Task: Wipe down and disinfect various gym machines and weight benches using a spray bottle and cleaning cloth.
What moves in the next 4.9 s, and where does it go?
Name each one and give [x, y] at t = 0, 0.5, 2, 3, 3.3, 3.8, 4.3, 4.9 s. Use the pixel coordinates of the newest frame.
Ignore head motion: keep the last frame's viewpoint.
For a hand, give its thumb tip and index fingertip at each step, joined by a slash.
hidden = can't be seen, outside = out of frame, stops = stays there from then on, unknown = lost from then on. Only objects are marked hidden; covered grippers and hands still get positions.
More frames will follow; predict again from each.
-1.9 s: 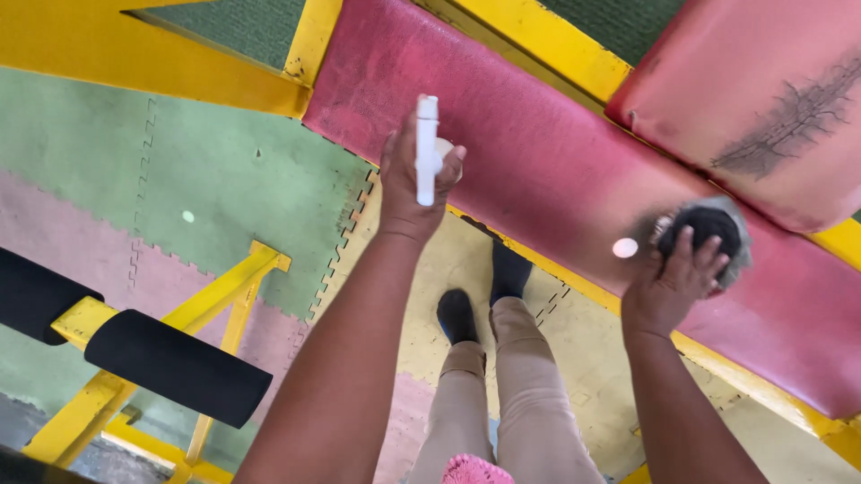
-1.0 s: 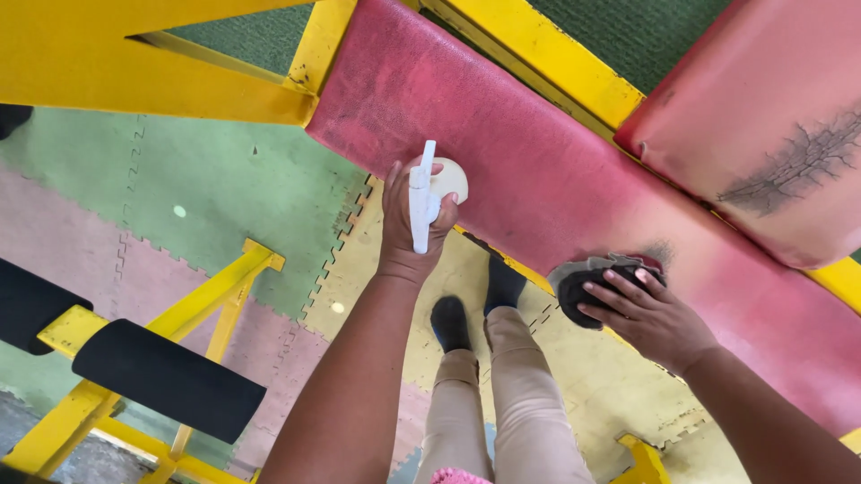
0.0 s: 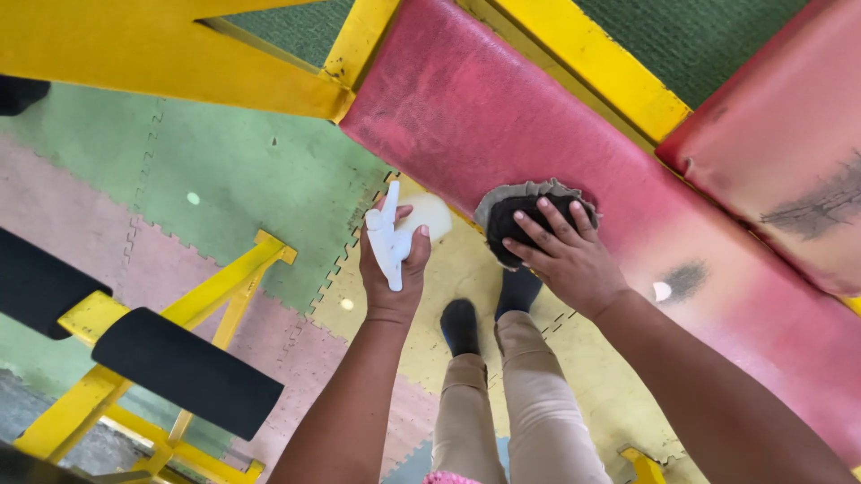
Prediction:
white spray bottle: [401, 231] [405, 247] [446, 260] [544, 430] outside outside hidden hidden
red and black cleaning cloth: [531, 219] [442, 97] [496, 189] [616, 406] outside outside hidden hidden
left hand: [426, 230]/[388, 198] [426, 251]/[413, 230] [465, 268]/[457, 246] [558, 449]/[550, 390] outside outside unknown
right hand: [534, 264]/[508, 240] [427, 159]/[410, 122] [504, 239]/[473, 214] [634, 404]/[619, 386] outside outside unknown

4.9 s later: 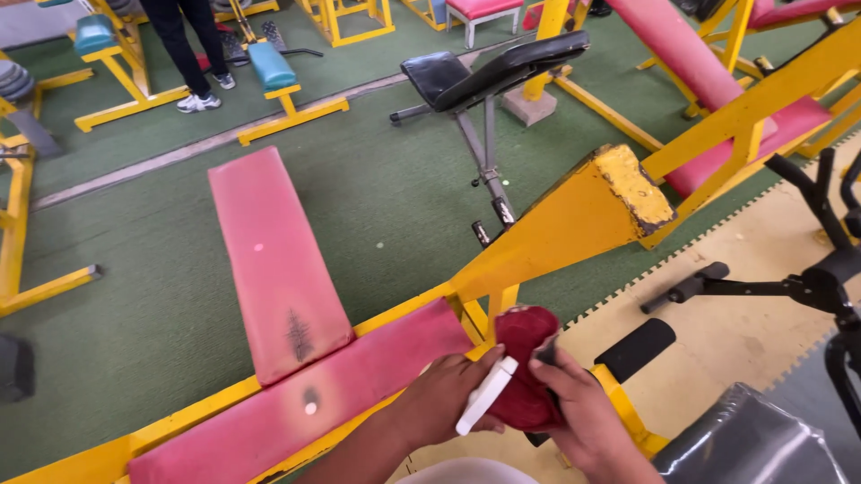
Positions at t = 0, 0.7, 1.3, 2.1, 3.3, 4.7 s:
white spray bottle: [486, 395] [509, 306] [508, 283] [495, 264] [472, 272] [432, 280]
red and black cleaning cloth: [527, 366] [604, 375] [583, 377] [622, 257] [596, 251] [528, 276]
left hand: [501, 435]/[496, 348] [510, 323]/[527, 280] [505, 299]/[535, 266] [494, 277]/[517, 245] [473, 285]/[500, 251] [432, 292]/[450, 257]
right hand: [538, 365]/[526, 347] [632, 376]/[615, 360] [603, 380]/[602, 363] [595, 283]/[610, 257] [583, 270]/[570, 227] [525, 310]/[514, 275]

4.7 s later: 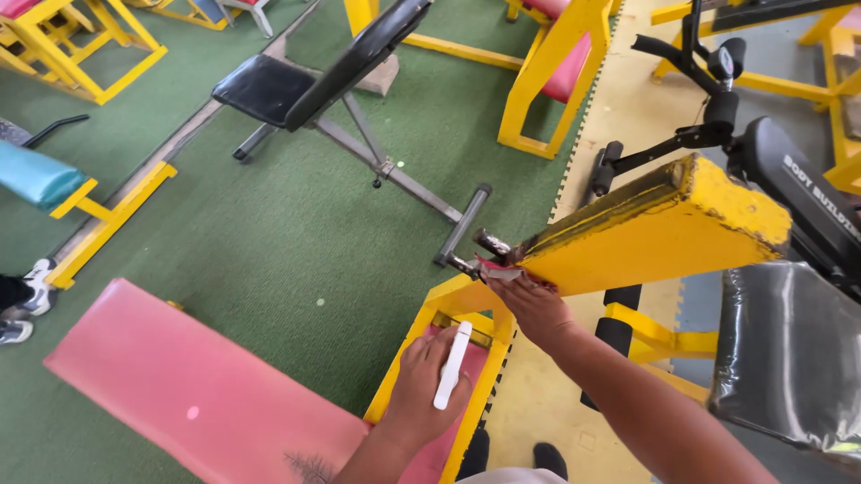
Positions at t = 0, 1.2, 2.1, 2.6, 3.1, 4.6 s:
white spray bottle: [452, 366] [492, 356] [588, 315] [606, 310] [573, 337] [532, 355]
red and black cleaning cloth: [504, 273] [662, 250] [574, 316] [589, 314] [648, 217] [551, 301]
left hand: [460, 377]/[454, 327] [504, 365]/[496, 318] [597, 328]/[574, 293] [608, 318]/[593, 289] [575, 341]/[553, 307] [536, 361]/[518, 326]
right hand: [521, 307]/[492, 281] [621, 287]/[631, 260] [579, 332]/[567, 317] [594, 334]/[580, 316] [620, 259]/[633, 226] [538, 308]/[548, 292]

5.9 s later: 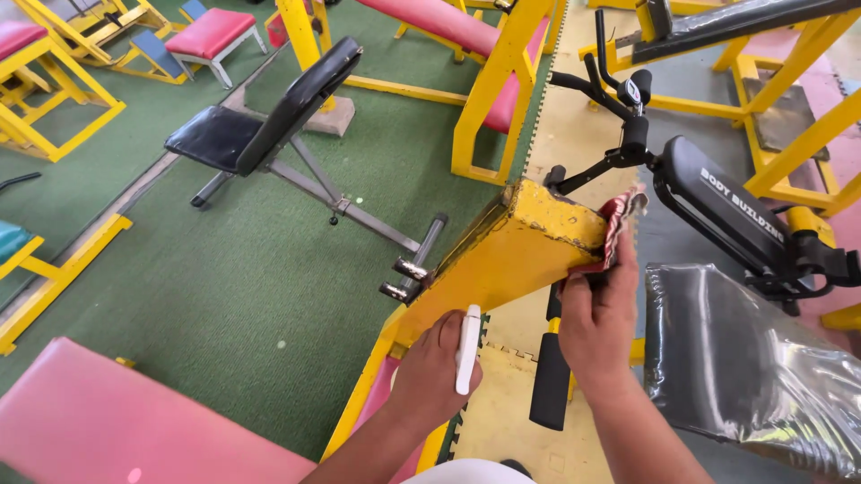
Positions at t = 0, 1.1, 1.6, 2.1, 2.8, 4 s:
white spray bottle: [467, 351] [381, 349] [363, 337] [374, 294] [398, 292] [546, 388]
red and black cleaning cloth: [613, 231] [459, 303] [448, 274] [432, 262] [451, 271] [603, 410]
left hand: [473, 360]/[461, 317] [388, 360]/[373, 320] [370, 346]/[353, 313] [381, 303]/[360, 272] [401, 302]/[387, 270] [539, 400]/[560, 359]
right hand: [578, 275]/[616, 227] [461, 332]/[447, 307] [457, 312]/[439, 285] [448, 282]/[433, 266] [459, 289]/[454, 285] [621, 415]/[607, 396]

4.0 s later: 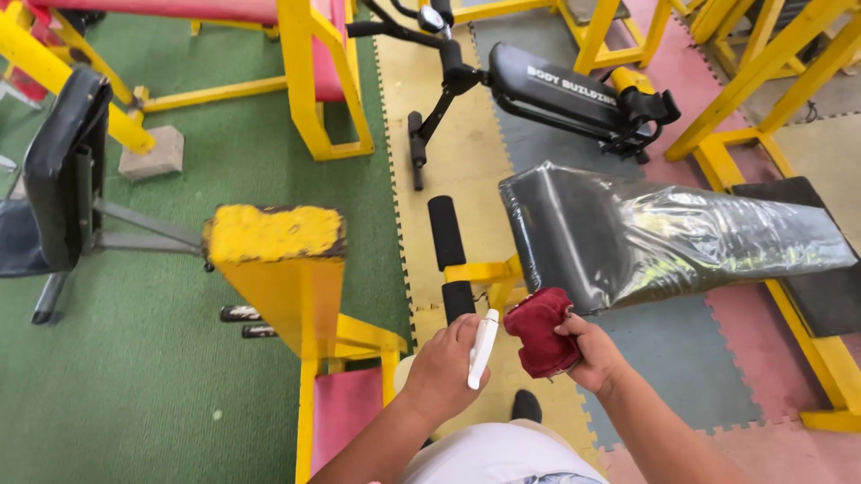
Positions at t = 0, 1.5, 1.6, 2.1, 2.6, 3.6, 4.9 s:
white spray bottle: [480, 351] [576, 255] [570, 240] [539, 194] [540, 166] [538, 164] [495, 201]
red and black cleaning cloth: [542, 331] [644, 277] [631, 260] [581, 252] [576, 224] [561, 159] [523, 220]
left hand: [480, 366]/[478, 319] [581, 266]/[575, 235] [576, 251]/[570, 220] [551, 200]/[540, 167] [553, 162]/[537, 143] [547, 172]/[539, 151] [501, 201]/[482, 187]
right hand: [557, 327]/[540, 316] [654, 265]/[643, 256] [642, 257]/[632, 253] [576, 291]/[563, 270] [556, 246]/[545, 224] [541, 156]/[540, 148] [529, 246]/[508, 242]

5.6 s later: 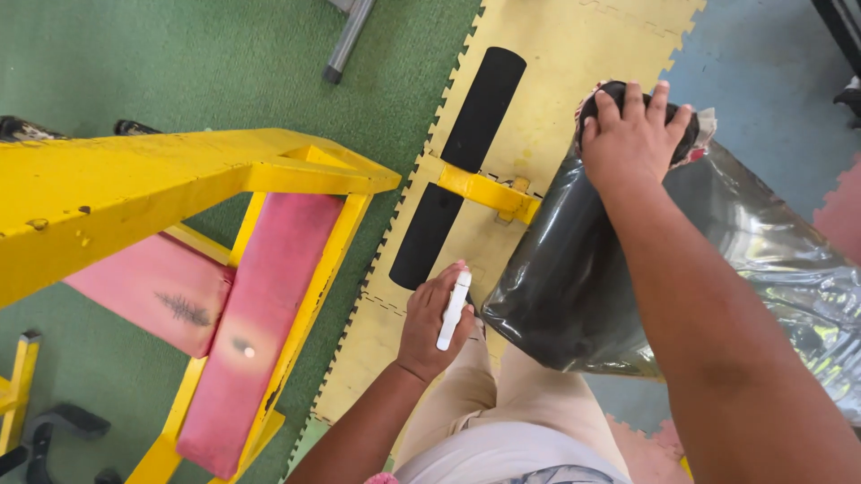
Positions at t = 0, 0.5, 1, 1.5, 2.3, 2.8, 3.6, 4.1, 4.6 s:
white spray bottle: [453, 311] [462, 316] [460, 326] [464, 323] [511, 274] [480, 237] [420, 205] [364, 200] [344, 203]
red and black cleaning cloth: [643, 124] [526, 264] [668, 163] [575, 281] [593, 180] [689, 193] [593, 242] [431, 189] [441, 175]
left hand: [468, 312]/[462, 272] [471, 320]/[469, 279] [467, 333]/[471, 289] [471, 329]/[476, 285] [513, 285]/[529, 238] [486, 245]/[498, 202] [417, 215]/[420, 201] [369, 211]/[378, 182] [348, 211]/[359, 181]
right hand: [590, 122]/[605, 94] [486, 306]/[486, 280] [611, 179]/[634, 140] [534, 318]/[528, 286] [550, 213]/[547, 182] [672, 187]/[689, 166] [583, 249]/[587, 235] [430, 192]/[442, 185] [415, 192]/[431, 173]

